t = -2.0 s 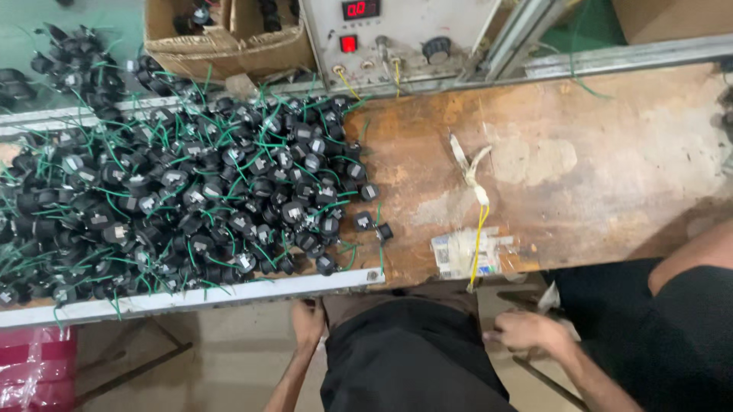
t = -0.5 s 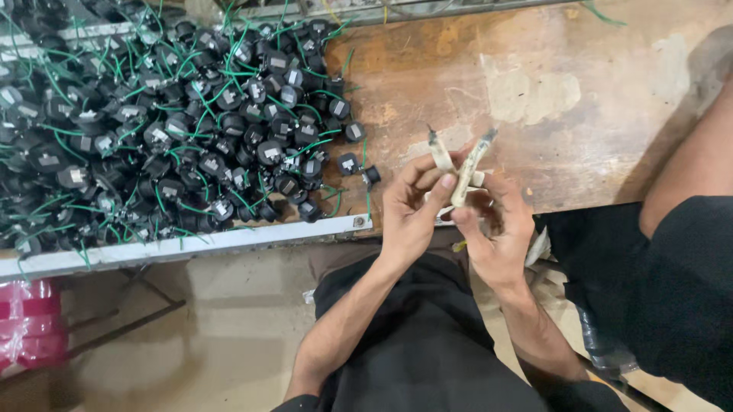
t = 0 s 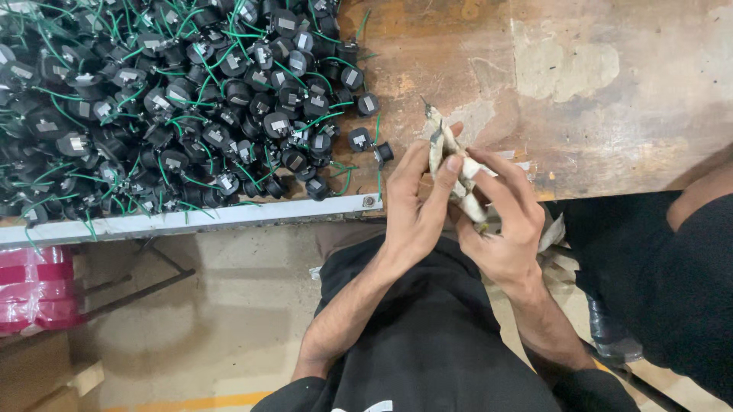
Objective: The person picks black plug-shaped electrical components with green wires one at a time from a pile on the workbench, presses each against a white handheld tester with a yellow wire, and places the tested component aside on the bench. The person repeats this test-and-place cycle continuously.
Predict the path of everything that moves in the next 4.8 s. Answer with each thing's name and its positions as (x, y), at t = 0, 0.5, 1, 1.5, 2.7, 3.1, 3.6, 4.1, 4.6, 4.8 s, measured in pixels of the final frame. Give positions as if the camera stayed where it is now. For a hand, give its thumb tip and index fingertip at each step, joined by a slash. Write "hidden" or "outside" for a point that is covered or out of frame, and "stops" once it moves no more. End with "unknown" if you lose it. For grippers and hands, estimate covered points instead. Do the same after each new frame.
white taped tester with yellow wire: (458, 169) (470, 166) (467, 180) (557, 193) (588, 65) (612, 69) (588, 97) (577, 107) (572, 133) (577, 135)
black plug component with green wire: (384, 152) (384, 152) (384, 152) (384, 152) (384, 152) (384, 152) (384, 152) (384, 152) (427, 165) (440, 169)
left hand: (459, 160)/(461, 134) (455, 177)/(454, 160) (451, 177)/(445, 157) (502, 203)/(507, 193) (491, 273)/(495, 265) (489, 271)/(494, 266) (493, 273)/(500, 266) (500, 279)/(503, 268) (395, 181)/(407, 162) (445, 173)/(435, 161)
right hand: (459, 202)/(473, 164) (476, 183)/(485, 169) (481, 188)/(492, 171) (535, 202)/(552, 170) (523, 96)/(527, 88) (527, 93)/(558, 66) (522, 87)/(549, 60) (535, 90)/(560, 67) (554, 127)/(566, 120) (564, 138)/(573, 133)

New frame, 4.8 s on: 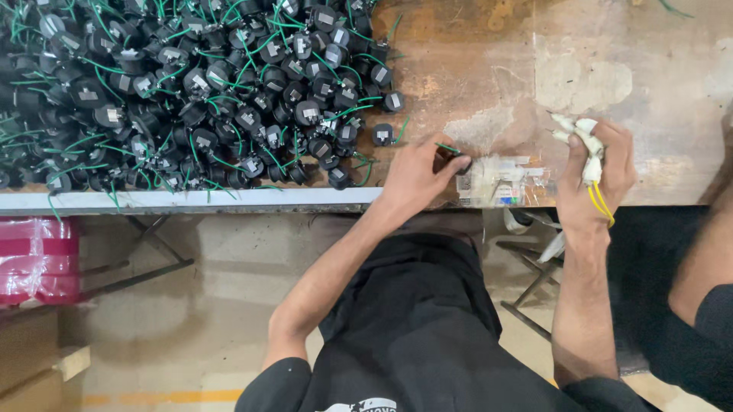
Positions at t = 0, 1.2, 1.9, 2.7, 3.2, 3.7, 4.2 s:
white taped tester with yellow wire: (584, 142) (529, 170) (589, 154) (526, 170) (583, 158) (520, 162) (582, 143)
black plug component with green wire: (456, 162) (476, 158) (476, 158) hidden hidden hidden hidden
black plug component with green wire: (383, 134) (385, 141) (475, 157) (671, 56) stops
black plug component with green wire: (393, 101) (393, 101) (393, 101) (415, 133) (478, 144) (475, 147) (579, 102)
black plug component with green wire: (380, 74) (380, 74) (380, 74) (380, 74) (380, 74) (389, 89) (397, 105)
left hand: (460, 166)/(451, 155) (383, 171)/(392, 127) (495, 170)/(462, 152) (421, 141)/(415, 123) (474, 161)/(471, 151) (393, 128)/(392, 76) (399, 124)/(403, 90)
right hand: (577, 138)/(586, 133) (516, 163)/(526, 154) (574, 145)/(584, 142) (515, 168)/(525, 159) (573, 149)/(583, 142) (511, 155)/(522, 146) (568, 138)/(578, 131)

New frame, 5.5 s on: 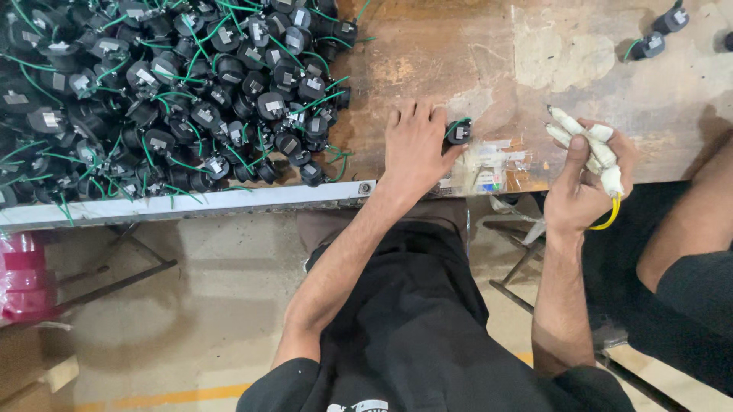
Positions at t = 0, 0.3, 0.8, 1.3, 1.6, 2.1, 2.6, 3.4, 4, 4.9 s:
white taped tester with yellow wire: (590, 147) (541, 155) (496, 152) (567, 126) (570, 146) (505, 146) (487, 177) (547, 156) (491, 140) (485, 139)
black plug component with green wire: (459, 132) (457, 133) (457, 133) (580, 88) (668, 67) (668, 67) (668, 67) (668, 67) (668, 67) hidden
black plug component with green wire: hidden hidden (357, 99) (406, 118) (460, 129) (460, 133) (460, 133) hidden hidden hidden
black plug component with green wire: (312, 173) (312, 173) (312, 173) (312, 173) (312, 173) (311, 171) (377, 164) (445, 125) (452, 127) (452, 127)
left hand: (464, 149)/(441, 122) (423, 152)/(400, 125) (353, 136)/(352, 108) (403, 134)/(404, 106) (457, 150)/(464, 131) (329, 175)/(307, 161) (385, 166)/(376, 147) (448, 155)/(434, 116) (344, 163)/(340, 144) (355, 155)/(353, 141)
right hand: (581, 139)/(600, 130) (530, 147)/(543, 139) (490, 145)/(503, 134) (549, 123)/(561, 115) (554, 138)/(569, 128) (495, 139)/(506, 129) (482, 168)/(491, 164) (533, 145)/(545, 136) (483, 135)/(494, 125) (480, 137)/(489, 125)

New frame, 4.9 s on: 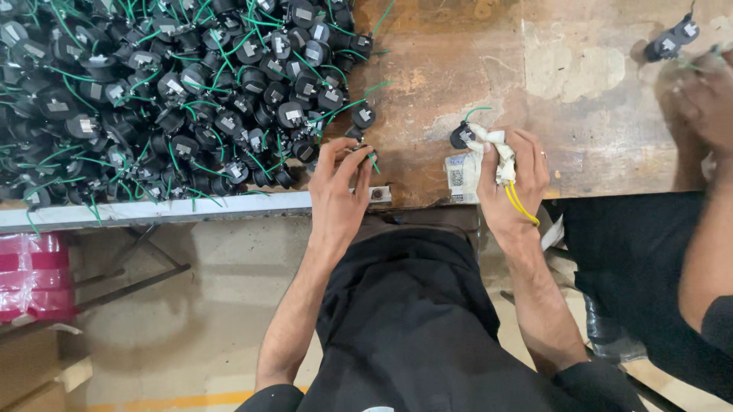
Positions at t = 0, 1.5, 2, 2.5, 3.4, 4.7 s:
white taped tester with yellow wire: (496, 148) (530, 157) (492, 174) (533, 170) (568, 150) (547, 147)
black plug component with green wire: (362, 158) (480, 140) (486, 131) hidden hidden hidden
black plug component with green wire: hidden (355, 149) (390, 144) (473, 145) (473, 145) hidden
black plug component with green wire: (362, 116) (362, 116) (362, 116) (362, 116) (461, 146) hidden
left hand: (369, 163)/(366, 149) (386, 157)/(381, 147) (388, 157)/(381, 137) (458, 162)/(440, 131) (459, 156)/(447, 136) (359, 118)/(357, 101)
right hand: (491, 146)/(500, 135) (521, 150)/(528, 144) (509, 159)/(512, 151) (525, 163)/(533, 156) (557, 144)/(564, 138) (538, 140)/(552, 132)

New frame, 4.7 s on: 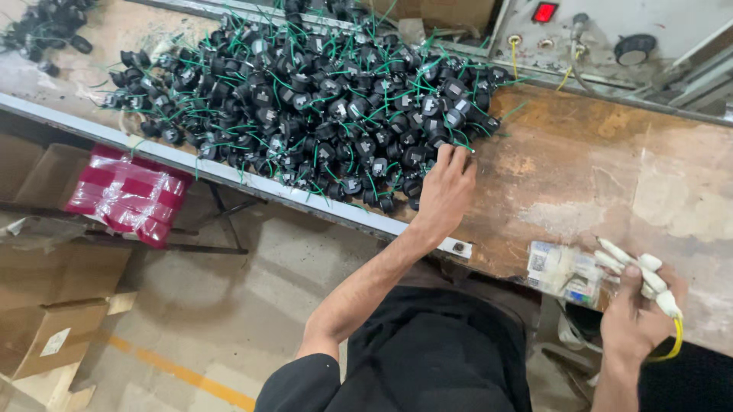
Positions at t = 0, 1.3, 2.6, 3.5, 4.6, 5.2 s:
white taped tester with yellow wire: (641, 275) (643, 269) (597, 275) (597, 260) (586, 269) (592, 254)
black plug component with green wire: hidden (538, 235) outside stops
black plug component with green wire: hidden hidden hidden (470, 220) (545, 236) (592, 213)
left hand: (465, 184)/(468, 170) (548, 252)/(542, 220) (450, 223)/(448, 192) (479, 222)/(470, 211) (428, 221)/(431, 197) (425, 221)/(433, 197)
right hand: (633, 265)/(651, 262) (634, 259)/(654, 252) (584, 266)/(597, 259) (586, 257)/(597, 249) (577, 260)/(589, 255) (599, 256)/(608, 245)

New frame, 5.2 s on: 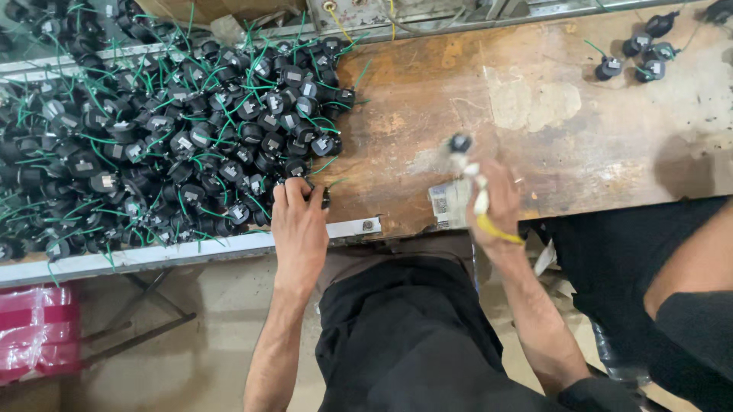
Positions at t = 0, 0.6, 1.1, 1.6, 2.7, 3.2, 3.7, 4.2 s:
white taped tester with yellow wire: (474, 179) (498, 190) (474, 195) (531, 181) (531, 169) (525, 172) (536, 170) (485, 184)
black plug component with green wire: (314, 195) (438, 175) (438, 175) (438, 175) hidden hidden hidden hidden
black plug component with green wire: hidden (321, 213) (346, 202) (446, 185) (600, 96) stops
left hand: (326, 214)/(321, 188) (410, 198)/(393, 189) (358, 208)/(339, 189) (463, 198)/(437, 177) (347, 171)/(336, 137) (364, 181)/(354, 153) (450, 189)/(429, 170) (367, 167)/(348, 138)
right hand: (481, 178)/(482, 165) (488, 185)/(493, 176) (464, 192)/(467, 185) (521, 175)/(529, 168) (526, 169)/(539, 160) (516, 169)/(525, 162) (533, 169)/(542, 164) (473, 179)/(483, 171)

